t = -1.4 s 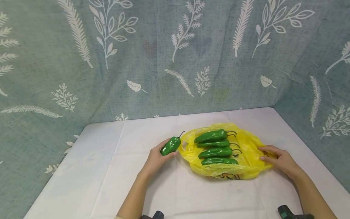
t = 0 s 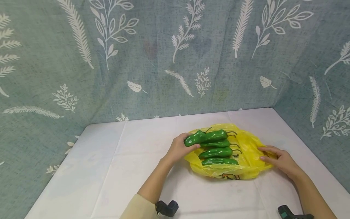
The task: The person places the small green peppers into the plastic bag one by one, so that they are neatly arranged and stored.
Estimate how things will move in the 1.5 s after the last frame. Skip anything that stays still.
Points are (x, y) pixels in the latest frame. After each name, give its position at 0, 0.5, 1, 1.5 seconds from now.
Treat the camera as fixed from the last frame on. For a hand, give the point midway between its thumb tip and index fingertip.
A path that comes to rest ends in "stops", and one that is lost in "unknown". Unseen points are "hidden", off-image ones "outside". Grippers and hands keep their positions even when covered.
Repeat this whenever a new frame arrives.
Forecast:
small green pepper: (195, 139) (206, 141) (216, 143) (217, 144)
left hand: (190, 140) (200, 142) (208, 143) (210, 143)

